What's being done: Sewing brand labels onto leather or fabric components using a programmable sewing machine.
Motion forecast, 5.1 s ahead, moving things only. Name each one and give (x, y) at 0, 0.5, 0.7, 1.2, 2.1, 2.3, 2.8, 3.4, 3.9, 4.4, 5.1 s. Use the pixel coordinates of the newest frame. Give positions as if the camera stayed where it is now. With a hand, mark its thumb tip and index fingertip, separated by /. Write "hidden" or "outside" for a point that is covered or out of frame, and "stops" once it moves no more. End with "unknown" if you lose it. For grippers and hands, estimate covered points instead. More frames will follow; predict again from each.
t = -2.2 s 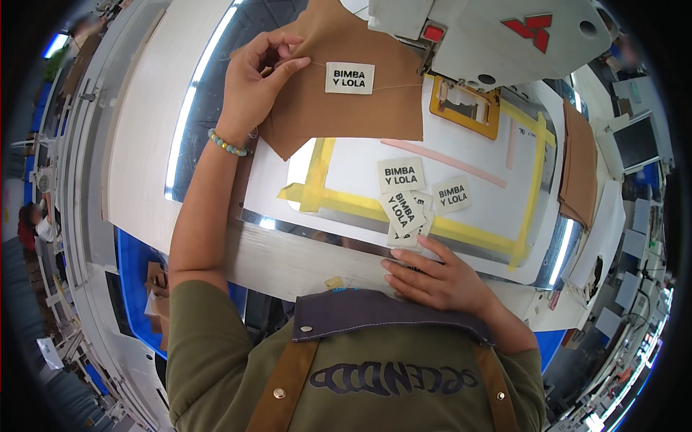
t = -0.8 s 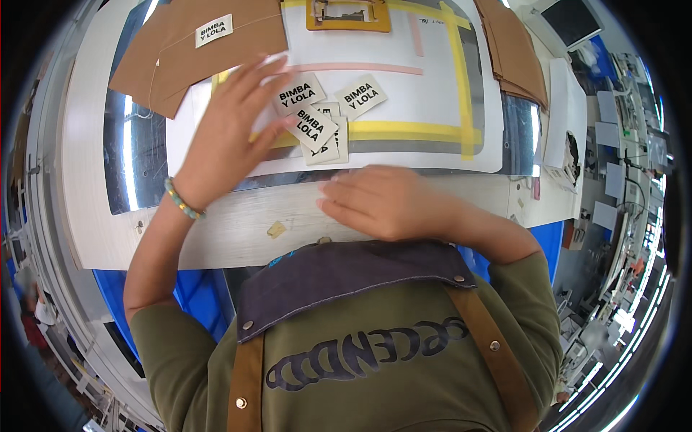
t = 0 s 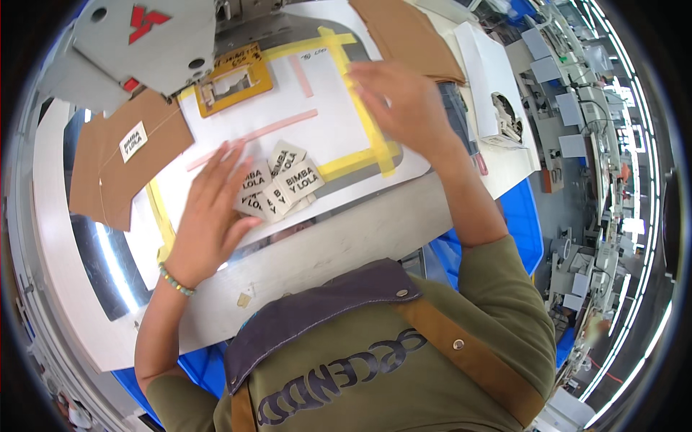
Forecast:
brown fabric panel: (409, 35) (394, 35) (392, 28) (312, 66) (260, 118) (259, 114) (249, 115) (248, 114) (250, 112) (268, 99) (275, 90)
left hand: (246, 216)/(244, 157) (138, 169)/(123, 144) (137, 168)/(123, 143) (259, 143)/(275, 96) (216, 181)/(204, 141) (215, 182)/(204, 139) (212, 172)/(206, 134) (213, 158)/(203, 121) (207, 172)/(219, 148) (221, 153)/(227, 136) (235, 139)/(237, 130)
right hand: (358, 96)/(353, 79) (407, 51)/(408, 48) (399, 35)/(396, 31) (292, 141)/(283, 133) (312, 142)/(303, 94) (306, 134)/(296, 90) (292, 122)/(283, 76) (289, 119)/(283, 76) (316, 106)/(304, 92) (334, 87)/(321, 80) (344, 89)/(325, 76)

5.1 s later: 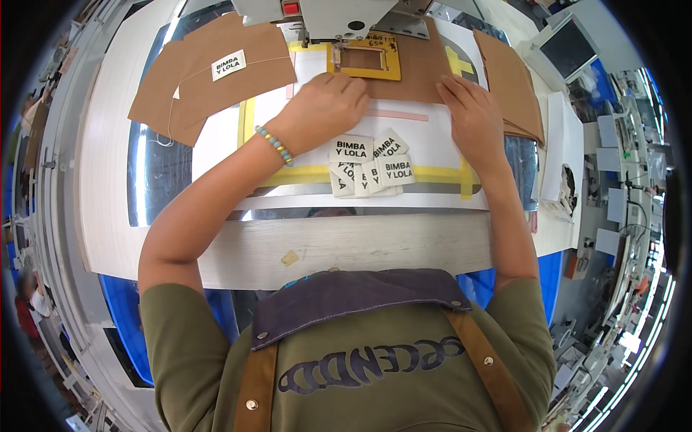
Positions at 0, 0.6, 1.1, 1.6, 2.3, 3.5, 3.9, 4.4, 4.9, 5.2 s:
brown fabric panel: (398, 79) (353, 85) (354, 88) (353, 89) (354, 87) (347, 84) stops
white BIMBA Y LOLA label: (398, 170) (398, 170) (398, 170) (398, 170) (398, 170) (382, 70) (359, 64) stops
left hand: (345, 105)/(350, 98) (291, 136)/(310, 101) (301, 136)/(307, 95) (293, 136)/(301, 95) (296, 140)/(305, 103) (319, 121)/(334, 88) (352, 148)/(374, 122) (338, 103)/(352, 74) (338, 95)/(343, 70) (322, 91)/(334, 71)
right hand: (454, 105)/(443, 88) (423, 138)/(420, 105) (423, 137)/(422, 99) (418, 135)/(417, 95) (418, 141)/(411, 110) (390, 84)/(394, 69) (367, 74)/(365, 63) (379, 91)/(373, 70) (376, 80)/(360, 68) (376, 81)/(350, 70)

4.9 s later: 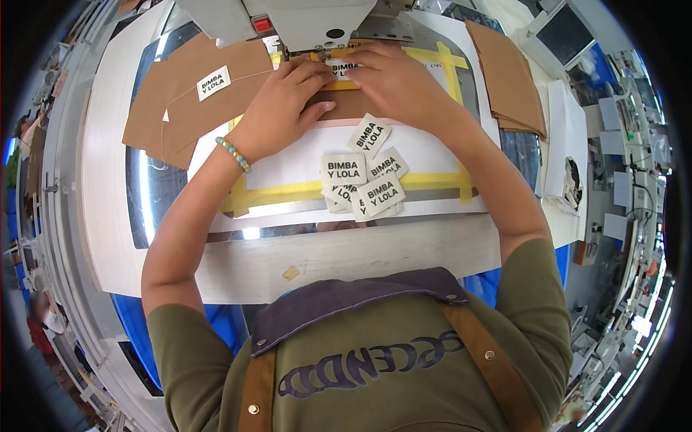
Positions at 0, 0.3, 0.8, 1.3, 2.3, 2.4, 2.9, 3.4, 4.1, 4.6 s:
left hand: (327, 104)/(331, 77) (310, 102)/(321, 80) (465, 417)/(514, 426) (449, 431)/outside (292, 103)/(304, 69) (299, 99)/(312, 66) (322, 89)/(340, 66) (328, 91)/(342, 68) (292, 87)/(288, 59) (270, 100)/(278, 66)
right hand: (366, 84)/(349, 73) (367, 85)/(339, 76) (365, 84)/(339, 77) (352, 82)/(331, 69) (434, 58)/(429, 43) (437, 58)/(431, 45) (451, 57)/(443, 44) (455, 54)/(448, 43) (440, 65)/(434, 52) (394, 101)/(389, 81)

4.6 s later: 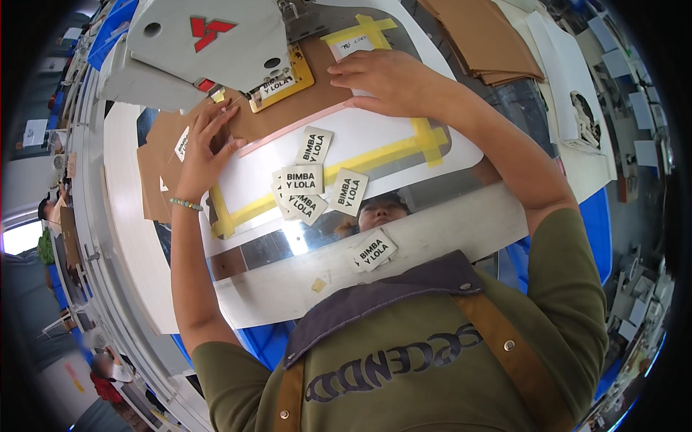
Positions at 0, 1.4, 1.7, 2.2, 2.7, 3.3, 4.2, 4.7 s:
brown fabric panel: (290, 108) (223, 147) (223, 154) (211, 154) (222, 133) stops
white BIMBA Y LOLA label: (277, 83) (218, 145) (219, 151) (207, 149) (214, 136) stops
bunch of brown fabric panels: hidden hidden hidden hidden hidden hidden (552, 200) (576, 209)
left hand: (241, 141)/(236, 109) (199, 156)/(169, 149) (194, 159)/(181, 150) (183, 157)/(179, 151) (192, 164)/(177, 147) (156, 158)/(132, 149) (198, 146)/(184, 139) (195, 151)/(183, 138)
right hand: (349, 101)/(339, 82) (416, 93)/(399, 78) (419, 91)/(401, 77) (419, 90)/(403, 76) (458, 103)/(451, 86) (546, 272)/(566, 250) (535, 214)/(549, 200) (584, 206)/(582, 199)

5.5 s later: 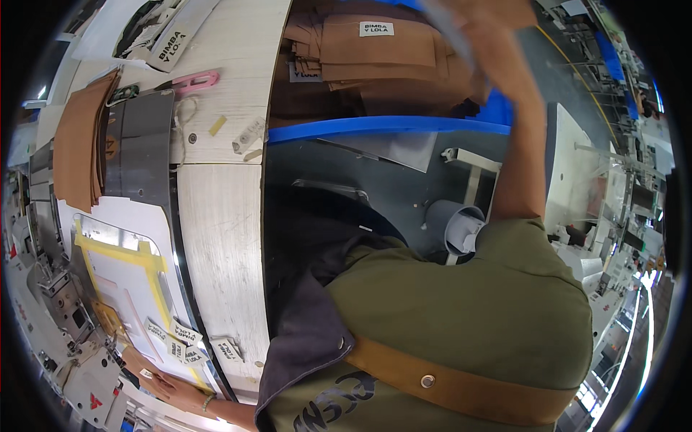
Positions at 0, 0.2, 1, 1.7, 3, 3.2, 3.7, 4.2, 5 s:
bunch of brown fabric panels: (476, 22) (392, 57) (393, 72) (393, 72) (393, 72) (393, 72) hidden hidden hidden
bunch of brown white-backed panels: hidden hidden hidden (317, 84) (298, 55) (296, 64) (390, 22) (410, 31) (387, 63)
right hand: (456, 41)/(455, 31) (400, 93)/(391, 72) (293, 57)/(293, 52) (328, 61)/(315, 56) (266, 106)/(261, 100) (277, 94)/(271, 89) (405, 20)/outside (394, 52)/(371, 39) (428, 31)/(418, 25)

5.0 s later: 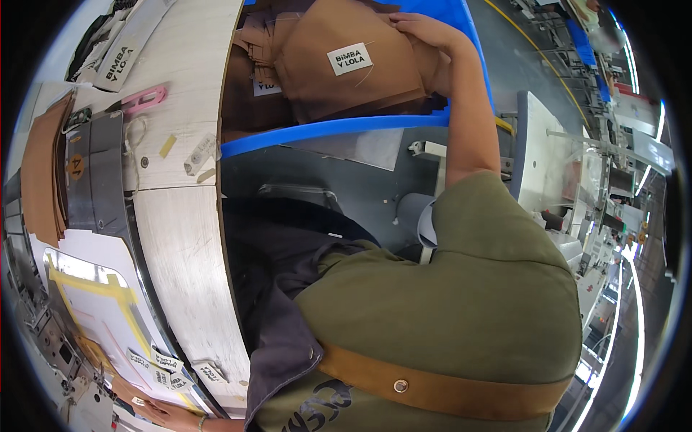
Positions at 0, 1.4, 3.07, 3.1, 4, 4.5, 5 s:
bunch of brown white-backed panels: (351, 59) (357, 58) (398, 26) (399, 25) (400, 26) (402, 26) (390, 28)
right hand: (395, 24)/(385, 19) (426, 25)/(421, 15) outside outside stops

